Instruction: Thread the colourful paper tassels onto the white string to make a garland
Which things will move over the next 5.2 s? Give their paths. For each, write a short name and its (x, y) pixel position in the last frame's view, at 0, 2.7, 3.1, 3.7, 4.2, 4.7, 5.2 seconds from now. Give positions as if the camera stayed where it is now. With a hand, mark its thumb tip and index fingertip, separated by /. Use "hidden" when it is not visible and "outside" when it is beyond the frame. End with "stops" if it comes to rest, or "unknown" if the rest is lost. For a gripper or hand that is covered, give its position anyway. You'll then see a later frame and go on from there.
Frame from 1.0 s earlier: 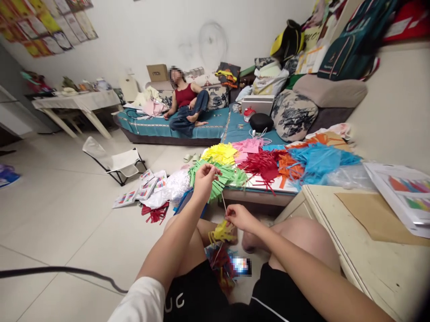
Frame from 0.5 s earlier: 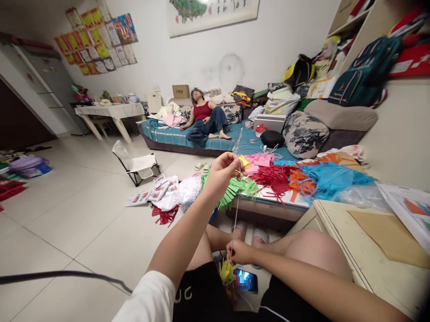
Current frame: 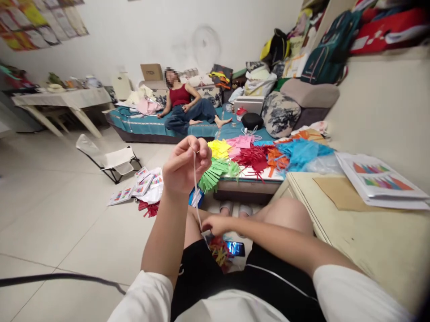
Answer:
white string: (196, 192) hidden (247, 194) (245, 194) (236, 181) (232, 184) (230, 185)
green paper tassel: hidden (224, 145) (213, 134) (230, 198) (224, 203) (224, 205) (229, 205)
left hand: (195, 145)/(195, 151) (220, 137)/(219, 140) (205, 127)/(199, 131) (230, 180)/(227, 180) (234, 184)/(226, 184) (238, 189)/(232, 188) (233, 189)/(231, 189)

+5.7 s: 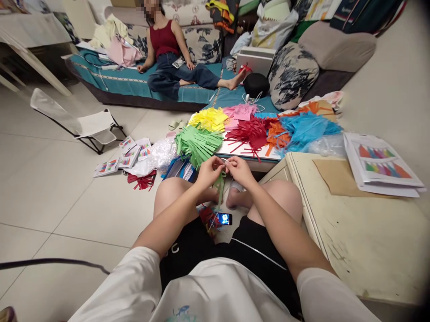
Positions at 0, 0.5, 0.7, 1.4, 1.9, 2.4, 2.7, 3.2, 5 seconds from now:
white string: (224, 162) (228, 161) (230, 160) (230, 159) (229, 159) (225, 165) (227, 165) (236, 163) (206, 147)
green paper tassel: (220, 184) (222, 182) (223, 181) (221, 180) (221, 179) (224, 177) (225, 178) (227, 176) (202, 216)
left hand: (224, 166)/(221, 166) (225, 165)/(223, 166) (228, 166)/(227, 164) (233, 166)/(229, 163) (228, 164)/(227, 162) (227, 163)/(225, 158) (228, 165)/(229, 160) (230, 164)/(233, 160) unknown
right hand: (222, 161)/(226, 164) (224, 158)/(229, 163) (226, 157)/(231, 162) (226, 160)/(231, 161) (226, 162)/(231, 162) (228, 163)/(224, 150) (227, 164)/(225, 155) (231, 159)/(234, 160) (207, 214)/(206, 214)

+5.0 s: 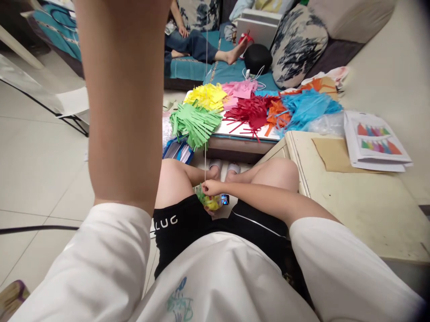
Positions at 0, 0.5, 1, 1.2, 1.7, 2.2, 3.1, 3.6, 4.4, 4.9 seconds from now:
white string: (206, 125) (210, 131) (220, 143) (227, 153) (254, 177) (232, 170) (234, 168) (203, 163) (228, 170) (238, 173)

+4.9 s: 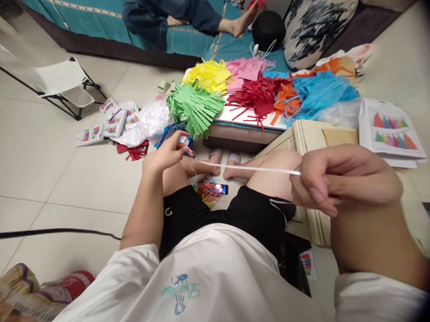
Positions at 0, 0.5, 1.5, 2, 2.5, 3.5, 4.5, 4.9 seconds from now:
white string: (242, 167) (226, 160) (244, 159) (253, 160) (268, 186) (219, 155) (219, 167) (221, 167)
left hand: (188, 148)/(188, 136) (234, 155)/(230, 148) (191, 151)/(192, 143) (189, 155)/(191, 145) (191, 150)/(189, 140) (215, 159)/(212, 167) (222, 166)/(219, 167) (222, 170)/(219, 168)
right hand: (311, 181)/(311, 196) (226, 161)/(227, 158) (306, 191)/(312, 196) unknown

